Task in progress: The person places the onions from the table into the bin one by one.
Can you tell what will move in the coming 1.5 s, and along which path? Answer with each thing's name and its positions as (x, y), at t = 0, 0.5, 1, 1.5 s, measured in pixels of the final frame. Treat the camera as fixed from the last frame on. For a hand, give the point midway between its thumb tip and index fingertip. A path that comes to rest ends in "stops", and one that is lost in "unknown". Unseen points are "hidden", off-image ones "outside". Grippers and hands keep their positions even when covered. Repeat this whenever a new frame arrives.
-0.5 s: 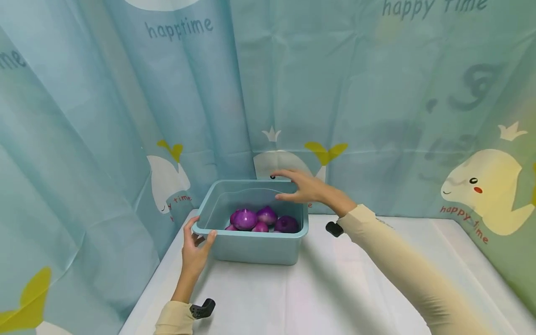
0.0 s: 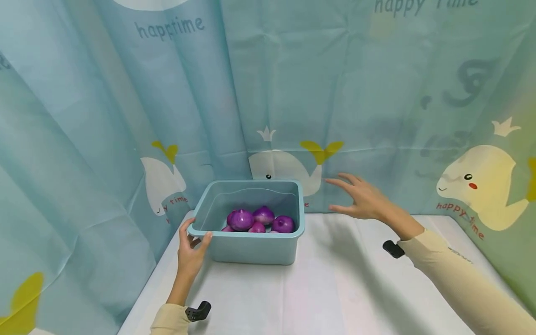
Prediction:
left hand: (201, 226) (201, 225) (226, 207) (239, 205)
right hand: (329, 195) (374, 207) (381, 212) (379, 215)

